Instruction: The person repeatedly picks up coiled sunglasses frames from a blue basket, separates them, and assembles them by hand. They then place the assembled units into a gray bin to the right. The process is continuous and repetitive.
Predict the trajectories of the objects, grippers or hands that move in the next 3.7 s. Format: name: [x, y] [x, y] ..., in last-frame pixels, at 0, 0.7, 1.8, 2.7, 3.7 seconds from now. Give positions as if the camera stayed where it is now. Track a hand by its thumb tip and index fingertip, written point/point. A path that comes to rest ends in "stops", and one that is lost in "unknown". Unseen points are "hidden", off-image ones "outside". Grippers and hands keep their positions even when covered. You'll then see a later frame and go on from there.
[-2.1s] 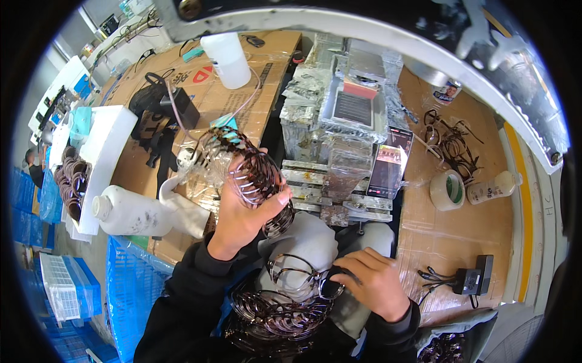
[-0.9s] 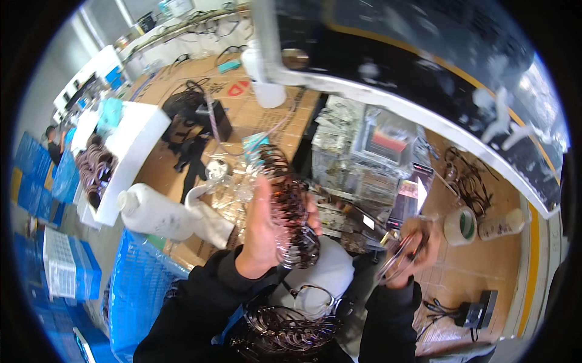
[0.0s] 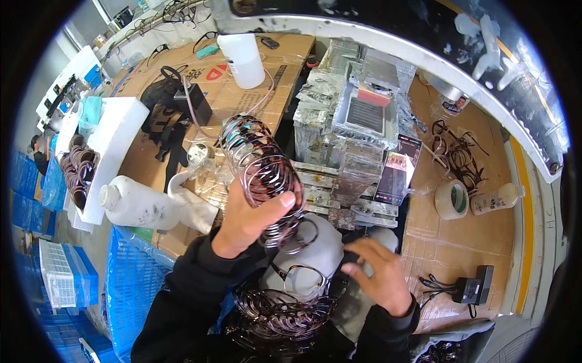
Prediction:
stack of nested eyeglass frames: [261, 171] [260, 188] [160, 301] [187, 298] [177, 304]
pile of brown eyeglass frames: [284, 316] [284, 316] [284, 316] [284, 316] [281, 281]
tortoiseshell eyeglass frame: [307, 280] [379, 132] hidden [435, 265] [435, 262]
left hand: [293, 199]/[289, 163] [288, 225]/[281, 189] [182, 298]/[184, 299] [200, 275]/[199, 274] [285, 324]/[268, 297]
right hand: [347, 266]/[351, 249] [411, 158]/[401, 159] [409, 232]/[404, 234] [434, 307]/[435, 303] [430, 295]/[426, 295]

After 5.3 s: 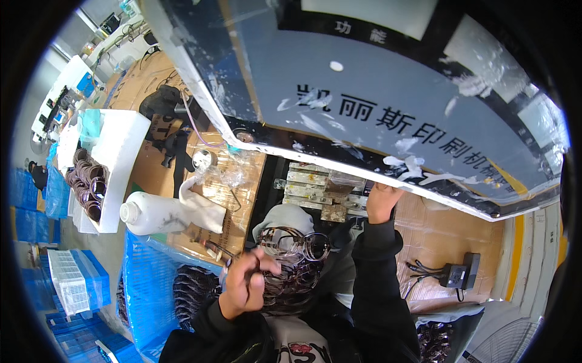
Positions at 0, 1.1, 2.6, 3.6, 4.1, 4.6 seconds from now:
stack of nested eyeglass frames: hidden [217, 235] [224, 218] [216, 229] [255, 246] [226, 229]
tortoiseshell eyeglass frame: hidden hidden [302, 241] [290, 252] [282, 260] hidden
left hand: [262, 279]/[259, 251] [242, 252]/[234, 211] [273, 241]/[253, 200] [225, 244]/[228, 201] [308, 282]/[279, 222] [258, 240]/[232, 196]
right hand: [376, 174]/[392, 168] [332, 240]/[333, 237] [321, 231]/[320, 226] [380, 171]/[384, 167] [307, 253]/[309, 247] [326, 238]/[327, 232]

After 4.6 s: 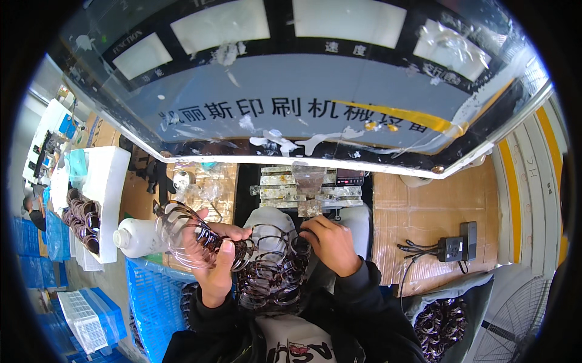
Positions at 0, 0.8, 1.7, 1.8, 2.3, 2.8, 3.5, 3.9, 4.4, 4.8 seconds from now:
stack of nested eyeglass frames: [200, 238] [180, 250] [208, 240] [212, 239] [196, 252] [193, 250] [199, 249] [200, 249] [203, 248] [217, 231]
tortoiseshell eyeglass frame: [280, 240] hidden [269, 284] [263, 256] hidden hidden hidden hidden hidden hidden
tortoiseshell eyeglass frame: hidden hidden hidden hidden [280, 246] [279, 247] [285, 222] [373, 187] [330, 226] [290, 259]
left hand: [230, 243]/[202, 207] [207, 254]/[178, 223] [160, 250]/[223, 214] [166, 261]/[225, 217] [234, 262]/[201, 225] [219, 251]/[191, 221] [225, 251]/[200, 223] [227, 251]/[205, 225] [188, 256]/[208, 227] [175, 233]/[236, 212]
right hand: [307, 233]/[307, 228] [344, 160]/[344, 157] [315, 260]/[318, 255] [306, 258]/[306, 248] [293, 244]/[289, 237] [301, 240]/[301, 235] [308, 216]/[309, 215] [374, 177]/[371, 175] [338, 156]/[344, 152] [339, 225]/[333, 225]

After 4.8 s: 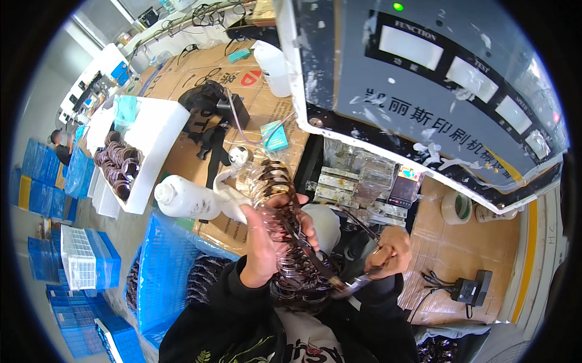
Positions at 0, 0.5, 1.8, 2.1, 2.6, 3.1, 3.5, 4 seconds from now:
stack of nested eyeglass frames: [280, 213] [270, 213] [235, 220] [238, 223] [249, 221] [282, 219] [276, 218] [250, 217]
tortoiseshell eyeglass frame: [338, 259] [293, 236] hidden hidden hidden hidden hidden hidden
tortoiseshell eyeglass frame: hidden hidden [379, 269] [396, 190] [400, 189] [325, 267] [305, 247] hidden
left hand: [235, 204]/[302, 200] [320, 252]/[295, 196] [242, 221]/[232, 190] [246, 227]/[237, 195] [245, 221]/[252, 195] [240, 208]/[302, 199] [258, 262]/[296, 195] [265, 231]/[257, 188]
right hand: [389, 239]/[385, 237] [339, 254]/[331, 244] [409, 250]/[402, 244] [416, 187]/[416, 185] [404, 178]/[401, 181] [370, 254]/[373, 252] [339, 255]/[329, 252] [343, 257]/[346, 244]

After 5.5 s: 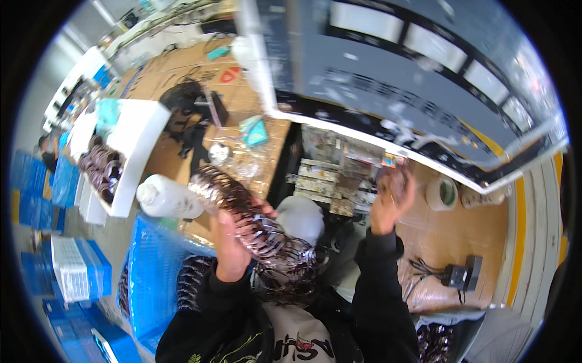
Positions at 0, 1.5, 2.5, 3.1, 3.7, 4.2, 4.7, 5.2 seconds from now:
pile of brown eyeglass frames: [289, 274] [289, 274] [289, 274] [289, 274] [289, 273] [292, 261] [297, 238] [301, 250]
stack of nested eyeglass frames: [241, 213] [186, 234] [206, 280] [203, 283] [202, 271] stops
tortoiseshell eyeglass frame: [387, 181] [276, 243] hidden hidden hidden hidden hidden hidden
tortoiseshell eyeglass frame: hidden hidden hidden [303, 252] [328, 248] [373, 166] [373, 167] [221, 239]
left hand: [219, 214]/[245, 186] [254, 288]/[261, 185] [233, 266]/[229, 270] [220, 266]/[225, 266] [276, 307]/[263, 278] [280, 294]/[272, 266] [278, 282]/[267, 235] [239, 264]/[248, 230]
right hand: [392, 181]/[396, 171] [327, 259]/[304, 244] [343, 244]/[343, 233] [329, 254]/[327, 248] [368, 228]/[364, 225] [394, 156]/[388, 158] [393, 165]/[389, 163] [320, 221]/[323, 208]

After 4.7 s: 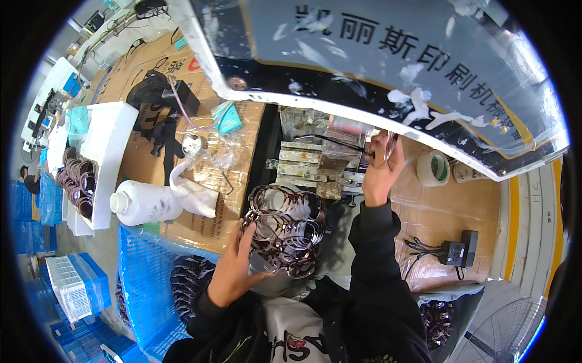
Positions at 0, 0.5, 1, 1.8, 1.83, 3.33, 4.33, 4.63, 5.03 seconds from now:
pile of brown eyeglass frames: [284, 229] [286, 250] stops
stack of nested eyeglass frames: hidden hidden hidden hidden hidden [217, 186] [199, 199] [203, 190] [233, 188]
tortoiseshell eyeglass frame: [359, 145] [196, 248] [177, 225] [235, 180] [236, 179] hidden hidden hidden hidden
tortoiseshell eyeglass frame: hidden [284, 201] [380, 171] [287, 217] [280, 210] hidden hidden hidden hidden
tortoiseshell eyeglass frame: hidden hidden hidden hidden hidden hidden [367, 154] [374, 149] [305, 214]
left hand: [269, 276]/[251, 229] [220, 273]/[224, 233] [184, 238]/[186, 210] [246, 228]/[266, 178] [274, 228]/[272, 177] [184, 209]/[244, 169] [220, 203]/[207, 173] [221, 201]/[221, 172] [216, 236]/[263, 166]
right hand: [381, 142]/[377, 140] [305, 209]/[308, 195] [392, 165]/[389, 159] [335, 197]/[337, 192] [318, 206]/[322, 199] [381, 152]/[383, 148] [391, 141]/[386, 140] [376, 137]/[374, 140] [345, 204]/[343, 198]

